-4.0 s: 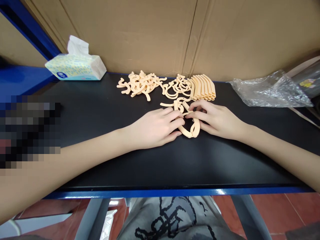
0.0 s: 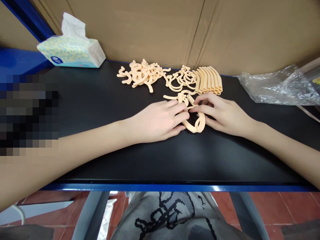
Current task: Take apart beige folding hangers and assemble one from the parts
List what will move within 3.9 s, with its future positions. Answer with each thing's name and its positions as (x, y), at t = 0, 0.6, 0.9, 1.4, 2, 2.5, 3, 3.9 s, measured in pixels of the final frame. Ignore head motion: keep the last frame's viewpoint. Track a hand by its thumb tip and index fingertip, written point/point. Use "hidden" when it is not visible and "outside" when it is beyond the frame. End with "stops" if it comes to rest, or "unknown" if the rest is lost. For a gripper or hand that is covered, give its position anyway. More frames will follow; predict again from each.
beige folding hanger body: (197, 122) (197, 122) (196, 122) (197, 122) (197, 122) (201, 125) (200, 124) (200, 128)
left hand: (184, 127)/(185, 119) (184, 128)/(185, 119) (184, 127)/(184, 119) (184, 127)/(185, 119) (184, 127)/(184, 119) (187, 128)/(184, 123) (186, 129)/(179, 124) (187, 144)/(174, 133)
right hand: (201, 116)/(192, 111) (201, 116)/(193, 112) (201, 116)/(193, 112) (201, 116)/(193, 112) (201, 116)/(194, 112) (197, 120)/(200, 112) (198, 115)/(202, 112) (196, 126)/(200, 119)

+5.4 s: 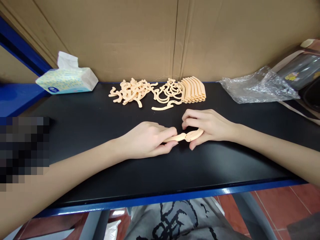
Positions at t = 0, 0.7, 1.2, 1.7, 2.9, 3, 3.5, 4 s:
beige folding hanger body: (186, 137) (181, 139) (182, 135) (185, 135) (190, 147) (190, 147) (182, 144) (168, 142)
beige hanger hook piece: (166, 107) (166, 107) (166, 107) (166, 107) (166, 107) (166, 107) (177, 115) (180, 114)
left hand: (175, 143)/(171, 140) (172, 144)/(164, 143) (173, 138)/(173, 135) (174, 139)/(176, 137) (179, 159)/(185, 160) (178, 160)/(184, 161) (180, 160)/(165, 158) (167, 131)/(177, 137)
right hand: (188, 149)/(186, 130) (185, 146)/(195, 138) (184, 145)/(182, 125) (186, 130)/(180, 115) (181, 123)/(169, 111) (181, 123)/(169, 111) (182, 120)/(174, 113) (191, 117)/(185, 120)

